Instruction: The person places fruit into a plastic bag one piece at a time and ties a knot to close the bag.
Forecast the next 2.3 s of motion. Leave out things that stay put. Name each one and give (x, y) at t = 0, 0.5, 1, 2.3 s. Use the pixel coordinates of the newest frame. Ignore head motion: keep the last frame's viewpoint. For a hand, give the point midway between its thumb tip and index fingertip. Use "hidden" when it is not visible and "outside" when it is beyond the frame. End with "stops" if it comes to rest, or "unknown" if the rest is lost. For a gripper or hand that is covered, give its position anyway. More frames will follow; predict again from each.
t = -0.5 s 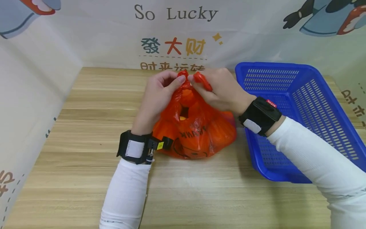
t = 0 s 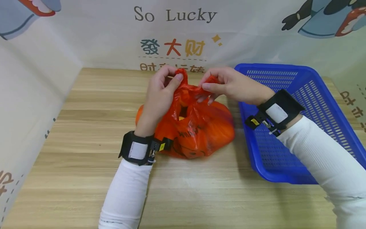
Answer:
left hand: (179, 79) (176, 78) (158, 79) (145, 96)
right hand: (196, 90) (197, 92) (207, 102) (215, 114)

